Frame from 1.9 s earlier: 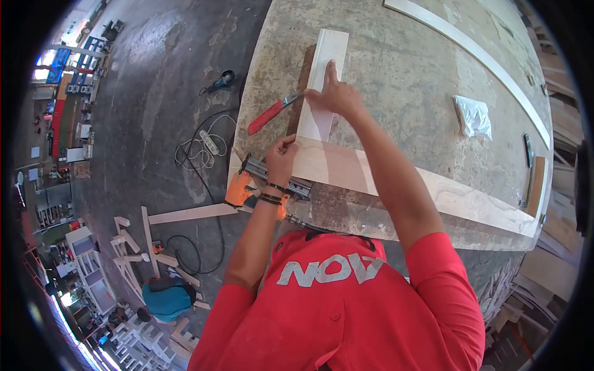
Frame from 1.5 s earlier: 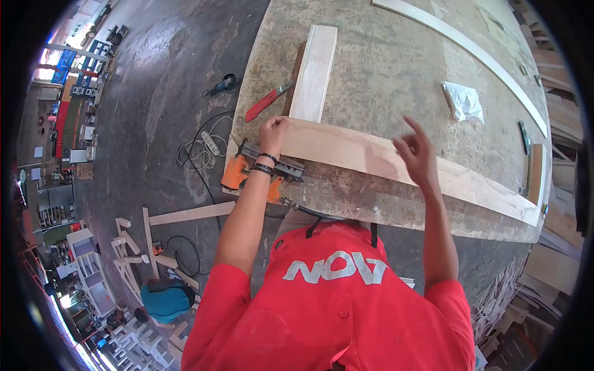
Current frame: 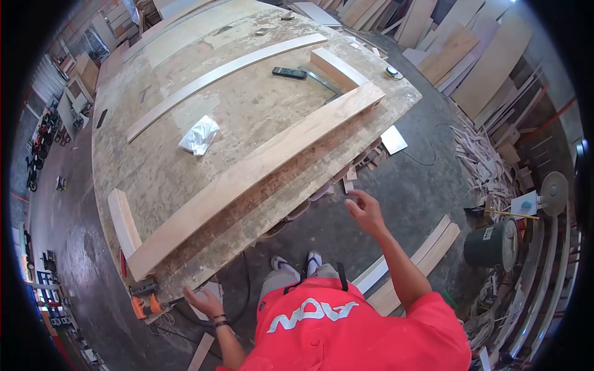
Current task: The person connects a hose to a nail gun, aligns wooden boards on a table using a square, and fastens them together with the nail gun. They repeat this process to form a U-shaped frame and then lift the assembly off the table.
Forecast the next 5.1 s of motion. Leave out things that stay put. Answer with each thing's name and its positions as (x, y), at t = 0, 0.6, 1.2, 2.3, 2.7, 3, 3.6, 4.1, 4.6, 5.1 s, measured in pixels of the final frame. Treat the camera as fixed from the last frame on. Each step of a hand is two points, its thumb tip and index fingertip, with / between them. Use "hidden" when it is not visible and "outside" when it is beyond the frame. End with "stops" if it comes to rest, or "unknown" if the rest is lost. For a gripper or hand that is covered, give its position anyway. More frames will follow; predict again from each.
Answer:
metal try square: (324, 83) (324, 83) (322, 84) (160, 310) (139, 284) (126, 255) (128, 220) (129, 224) stops
long plywood frame board with end post: (265, 160) (265, 160) (265, 160) (265, 160) (265, 160) (265, 160) (194, 225) (190, 230) (185, 232) (180, 234)
left hand: (202, 291)/(185, 285) (213, 256)/(215, 263) (249, 276)/(241, 292) (174, 311)/(177, 304) (142, 296)/(147, 291) (132, 270)/(137, 268) (127, 266)/(124, 263) stops
right hand: (347, 203)/(349, 194) (322, 101)/(325, 90) (333, 92)/(336, 89) (198, 320)/(186, 314) (168, 284)/(165, 281) (151, 287)/(150, 284) (137, 239)/(139, 236) (137, 243)/(141, 239) stops

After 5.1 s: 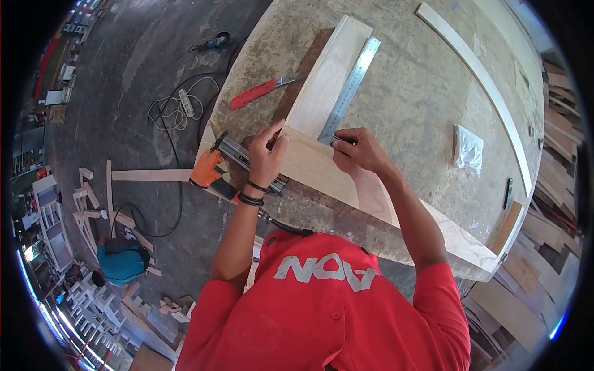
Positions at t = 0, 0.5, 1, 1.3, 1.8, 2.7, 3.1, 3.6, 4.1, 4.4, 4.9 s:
left hand: (285, 138)/(283, 123) (285, 137)/(283, 121) (285, 137)/(284, 121) (299, 103)/(289, 87) (335, 27)/(329, 29) (340, 28)/(334, 32) (342, 30)/(336, 31) (317, 39)/(317, 37) (284, 128)/(284, 121) (283, 128)/(283, 125) (282, 134)/(283, 124)

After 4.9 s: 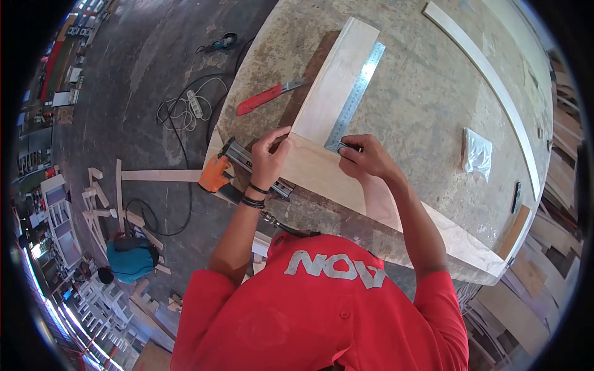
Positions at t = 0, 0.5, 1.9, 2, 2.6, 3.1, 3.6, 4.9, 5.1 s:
metal try square: (352, 103) (351, 103) (351, 104) (351, 103) (371, 98) (384, 12) (377, 14) (399, 142) (399, 142)
orange nail gun: hidden hidden hidden hidden hidden hidden hidden (238, 180) (212, 232)
black air hose: (292, 231) (292, 231) (292, 231) (292, 231) hidden hidden hidden (296, 234) (278, 268)
long plywood frame board with end post: (387, 204) (387, 205) (387, 206) (386, 206) (393, 206) (397, 218) stops
left hand: (288, 141)/(289, 131) (289, 140)/(290, 130) (295, 133)/(294, 127) (295, 133)/(294, 127) (294, 135)/(288, 123) (312, 195)/(316, 155) (308, 193)/(315, 154) (235, 194)/(233, 192) (228, 228)/(213, 220)
right hand: (345, 151)/(343, 144) (345, 149)/(344, 144) (344, 150)/(344, 143) (343, 152)/(344, 145) (361, 139)/(361, 132) (369, 35)/(370, 35) (365, 37)/(368, 34) (296, 209)/(291, 196) (244, 269)/(227, 254)

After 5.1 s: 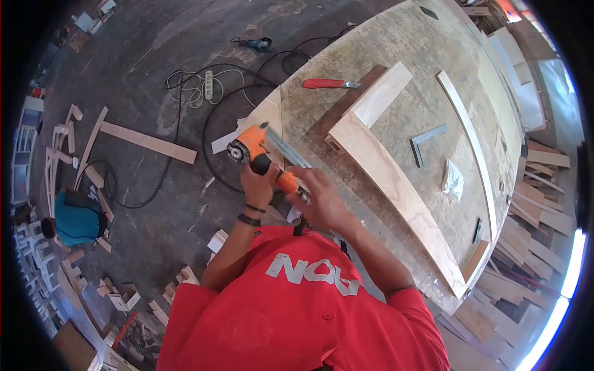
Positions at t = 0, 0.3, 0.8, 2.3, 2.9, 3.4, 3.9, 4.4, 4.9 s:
orange nail gun: (265, 158) (271, 172) (401, 174) (380, 164) (384, 158) (390, 147) (392, 144) (391, 144) (380, 144)
black air hose: (300, 227) (321, 239) (358, 260) (367, 253) (371, 251) (374, 244) (379, 243) (383, 244) (378, 244)
left hand: (275, 164)/(259, 154) (296, 191)/(280, 178) (322, 161)/(316, 163) (335, 131)/(329, 135) (345, 122)/(347, 111) (345, 122)/(348, 111) (344, 121)/(348, 112) (345, 122)/(348, 111) (336, 125)/(332, 127)
right hand: (296, 198)/(295, 170) (284, 220)/(291, 178) (400, 179)/(403, 185) (373, 160)/(381, 171) (380, 153)/(386, 164) (387, 141)/(395, 155) (387, 138)/(394, 157) (385, 141)/(390, 154) (375, 141)/(380, 155)

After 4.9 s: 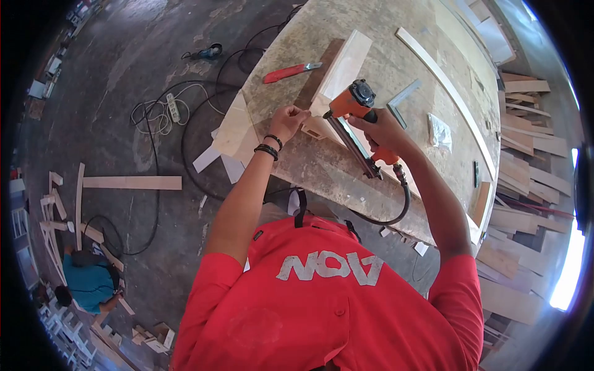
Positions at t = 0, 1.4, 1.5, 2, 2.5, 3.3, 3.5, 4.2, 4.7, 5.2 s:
orange nail gun: (357, 121) (348, 116) (353, 111) (352, 109) (350, 108) (277, 65) (256, 100) (256, 115) stops
black air hose: (382, 223) (375, 223) (374, 222) (374, 221) (372, 224) (254, 168) (247, 188) (293, 197) (263, 195) (266, 195)
left hand: (308, 113)/(305, 115) (309, 113)/(303, 120) (309, 113)/(305, 120) (309, 112)/(305, 119) (303, 113)/(298, 117) (200, 219)/(200, 218) (218, 193)/(231, 190) (264, 161)/(263, 167) (267, 164)/(261, 156) (274, 206)/(261, 201)
right hand: (351, 119)/(360, 132) (341, 116)/(353, 126) (342, 109)/(356, 122) (342, 105)/(359, 118) (342, 104)/(358, 118) (289, 44)/(283, 54) (273, 80)/(264, 90) (272, 153)/(275, 140) (388, 199)/(402, 182) (435, 212)/(447, 184)

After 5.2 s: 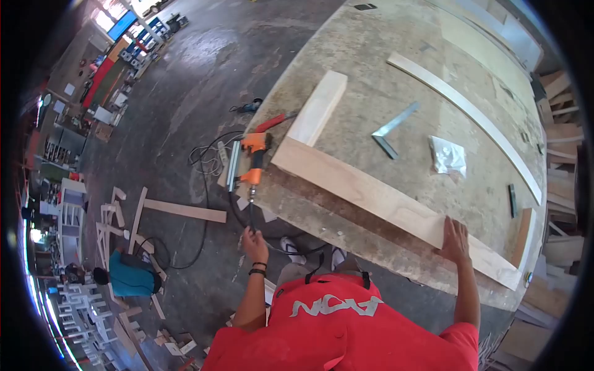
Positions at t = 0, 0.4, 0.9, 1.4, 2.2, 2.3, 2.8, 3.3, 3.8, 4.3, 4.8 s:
black air hose: (252, 223) (261, 236) (261, 236) (261, 236) (261, 236) (261, 236) hidden hidden hidden hidden hidden
long plywood frame board with end post: (399, 208) (432, 222) (439, 155) (252, 64) (101, 143) (101, 147) (104, 163) (115, 167) (119, 135) (123, 113) (137, 84)
short hollow plywood post: (318, 108) (324, 106) (295, 76) (176, 52) (99, 144) (99, 155) (107, 200) (104, 221) (90, 178) (96, 143) (108, 116)
left hand: (257, 232)/(248, 227) (256, 264)/(252, 265) (260, 275)/(259, 275) (248, 310)/(250, 312) (211, 310)/(213, 311) (202, 300)/(204, 299) (145, 248)/(148, 249) (99, 199)/(103, 195) (96, 156)/(100, 154) (104, 124)/(108, 122) (114, 100)/(116, 99)
right hand: (436, 251)/(449, 216) (451, 254)/(462, 218) (486, 249)/(484, 200) (324, 251)/(349, 165) (86, 174)/(96, 157) (84, 174)/(92, 158) (90, 176)/(93, 163) (99, 176)/(101, 170) (109, 136)/(111, 136) (118, 108)/(120, 108) (124, 84)/(128, 85)

